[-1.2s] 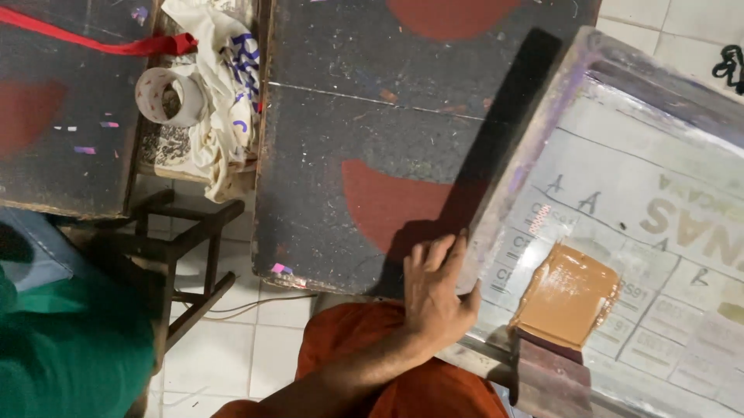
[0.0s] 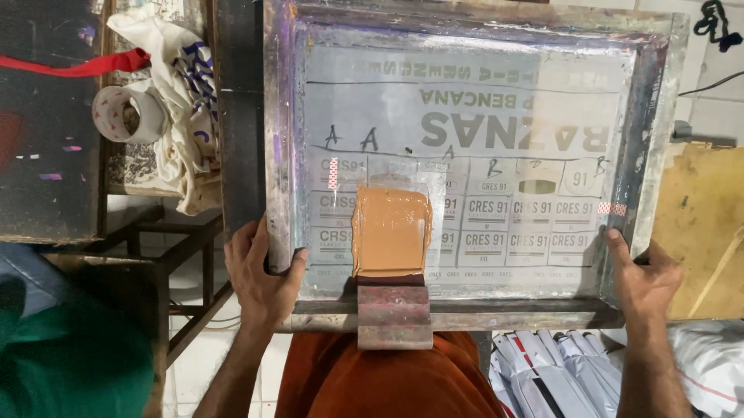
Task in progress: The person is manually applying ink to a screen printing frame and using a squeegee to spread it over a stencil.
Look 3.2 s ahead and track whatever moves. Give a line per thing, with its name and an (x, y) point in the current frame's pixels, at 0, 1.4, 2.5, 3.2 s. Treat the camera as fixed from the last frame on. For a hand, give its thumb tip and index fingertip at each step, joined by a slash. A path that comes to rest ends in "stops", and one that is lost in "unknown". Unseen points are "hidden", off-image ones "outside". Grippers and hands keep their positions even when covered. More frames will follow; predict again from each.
metal screen printing frame: (467, 166) (447, 164) (455, 167) (469, 158)
reddish-brown squeegee: (394, 312) (389, 256) (390, 272) (394, 209)
right hand: (628, 240)/(639, 232) (413, 270)/(394, 255) (413, 288)/(386, 268) (413, 221)/(398, 204)

